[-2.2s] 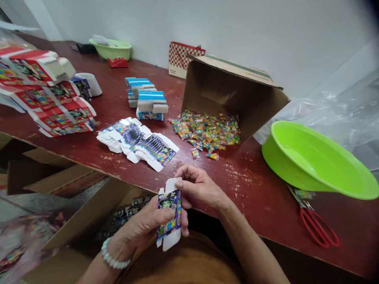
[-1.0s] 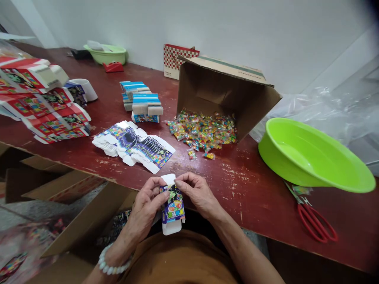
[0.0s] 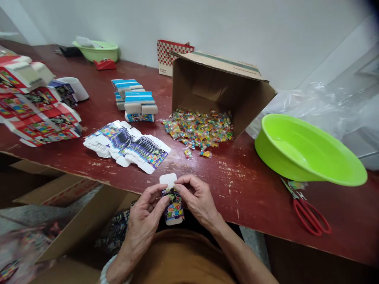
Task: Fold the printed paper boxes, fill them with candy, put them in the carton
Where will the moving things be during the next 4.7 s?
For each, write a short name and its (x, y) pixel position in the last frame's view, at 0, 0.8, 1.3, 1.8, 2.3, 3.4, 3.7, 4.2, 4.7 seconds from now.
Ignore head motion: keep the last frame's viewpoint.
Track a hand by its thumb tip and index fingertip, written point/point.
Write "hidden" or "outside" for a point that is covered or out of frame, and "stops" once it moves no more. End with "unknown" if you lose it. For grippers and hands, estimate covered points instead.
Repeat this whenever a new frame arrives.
purple printed paper box: (173, 204) (167, 212) (168, 208) (171, 219) (139, 227) (164, 211) (164, 212) (159, 214) (117, 235)
small wrapped candy: (188, 152) (188, 152) (188, 152) (188, 152) (171, 180) hidden hidden hidden hidden
left hand: (171, 196)/(166, 187) (165, 185)/(178, 188) (164, 183)/(177, 184) (175, 211)/(175, 204) (145, 219)/(151, 207) (167, 187)/(172, 191) (159, 180)/(175, 182) (165, 190)/(172, 183) (116, 208)/(119, 203)
right hand: (176, 187)/(176, 186) (173, 192)/(172, 196) (173, 190)/(171, 196) (187, 155)/(190, 153) (174, 179)/(172, 175) (169, 196)/(172, 197) (167, 199)/(171, 201) (163, 206)/(164, 203) (160, 159)/(168, 148)

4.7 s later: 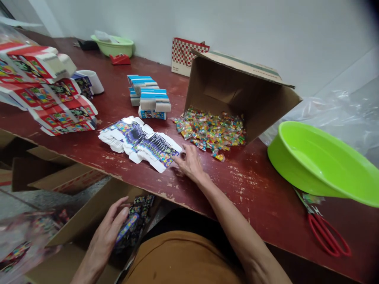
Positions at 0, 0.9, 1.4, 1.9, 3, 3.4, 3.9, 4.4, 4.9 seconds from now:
purple printed paper box: (168, 156) (178, 209) (182, 190) (182, 212) (179, 209) (180, 216) (149, 243) (172, 209) (177, 212)
small wrapped candy: (219, 157) (219, 157) (219, 157) (219, 157) (219, 157) (219, 157) (215, 161) (180, 203) (183, 206)
left hand: (128, 203)/(130, 197) (189, 217)/(194, 209) (192, 195)/(185, 187) (185, 196)/(179, 191) (176, 185)/(191, 193) (185, 196)/(185, 188) (150, 248)/(152, 236) (179, 210)/(180, 200) (185, 225)/(187, 207)
right hand: (172, 158)/(180, 147) (188, 184)/(185, 180) (190, 185)/(192, 189) (189, 188)/(190, 192) (184, 186)/(184, 188) (191, 188)/(186, 189) (215, 159)/(217, 163) (185, 207)/(179, 210) (184, 202)/(188, 202)

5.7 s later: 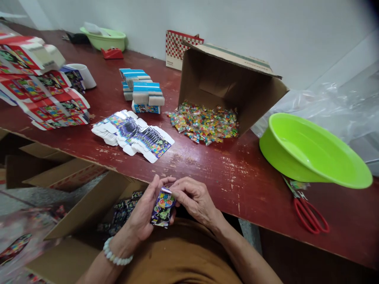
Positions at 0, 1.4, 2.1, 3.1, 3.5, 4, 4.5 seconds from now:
purple printed paper box: (163, 207) (116, 208) hidden hidden hidden hidden hidden
purple printed paper box: (159, 146) (159, 146) (159, 172) (172, 185) (164, 182) (147, 180) (156, 186)
left hand: (163, 176)/(176, 180) (111, 188)/(115, 183) (146, 168)/(151, 161) (175, 186)/(161, 165) (164, 170)/(166, 170) (150, 158)/(160, 164) (154, 165)/(167, 186)
right hand: (174, 193)/(171, 199) (155, 157)/(164, 140) (170, 152)/(173, 152) (176, 174)/(181, 163) (169, 167)/(174, 169) (156, 164)/(158, 166) (162, 167)/(165, 170)

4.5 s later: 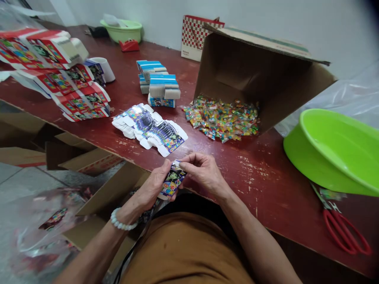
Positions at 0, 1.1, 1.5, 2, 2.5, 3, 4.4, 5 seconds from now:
purple printed paper box: (172, 181) (155, 225) (178, 195) (180, 195) (176, 196) (160, 199) hidden hidden
purple printed paper box: (172, 140) (172, 140) (172, 140) (172, 140) (172, 140) (172, 140) (184, 171) (183, 180)
small wrapped candy: hidden (213, 137) (187, 177) hidden hidden hidden hidden hidden
left hand: (170, 160)/(182, 182) (159, 229)/(164, 221) (188, 194)/(189, 182) (187, 177)/(184, 176) (172, 165)/(191, 169) (165, 177)/(170, 168) (177, 169)/(188, 167) (198, 180)/(195, 182)
right hand: (178, 163)/(181, 166) (216, 134)/(214, 135) (188, 174)/(192, 175) (185, 180)/(184, 179) (182, 178)/(185, 183) (166, 188)/(167, 180) (201, 152)/(202, 154) (193, 171)/(189, 171)

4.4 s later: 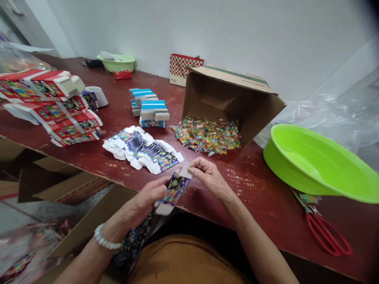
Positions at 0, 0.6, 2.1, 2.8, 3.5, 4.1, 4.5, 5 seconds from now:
purple printed paper box: (175, 189) (174, 198) (175, 207) (179, 210) (152, 238) (175, 202) (174, 204) (170, 208)
small wrapped candy: hidden hidden hidden hidden (197, 159) (180, 197) (182, 188) hidden
left hand: (168, 188)/(178, 185) (188, 197)/(186, 199) (174, 183)/(185, 203) (180, 194)/(180, 185) (156, 242)/(163, 231) (180, 207)/(182, 198) (180, 206)/(181, 193) (171, 188)/(181, 193)
right hand: (189, 169)/(191, 171) (183, 189)/(179, 189) (178, 187)/(179, 188) (187, 178)/(186, 181) (198, 160)/(198, 154) (185, 192)/(179, 185) (187, 183)/(185, 177) (186, 184)/(187, 175)

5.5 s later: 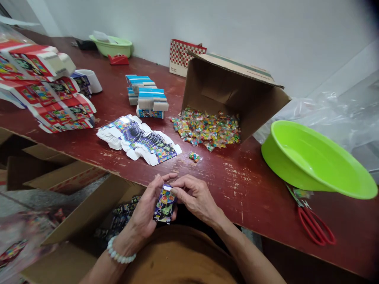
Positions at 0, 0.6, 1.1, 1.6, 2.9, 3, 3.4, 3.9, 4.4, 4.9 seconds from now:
purple printed paper box: (165, 152) (165, 152) (164, 155) (166, 195) (170, 195) (169, 198) (167, 201) (166, 197) (164, 203) (165, 202)
left hand: (165, 175)/(178, 175) (165, 181)/(172, 175) (127, 188)/(126, 179) (171, 203)/(181, 205) (172, 179)/(167, 174) (171, 179)/(163, 169) (166, 174)/(178, 176) (164, 175)/(180, 180) (165, 179)/(175, 197) (166, 178)/(177, 196)
right hand: (173, 189)/(170, 192) (164, 196)/(164, 194) (171, 153)/(178, 149) (172, 171)/(173, 171) (174, 178)/(179, 170) (173, 179)/(177, 171) (171, 180)/(175, 183) (171, 179)/(168, 180) (170, 185)/(169, 187) (166, 184)/(168, 187)

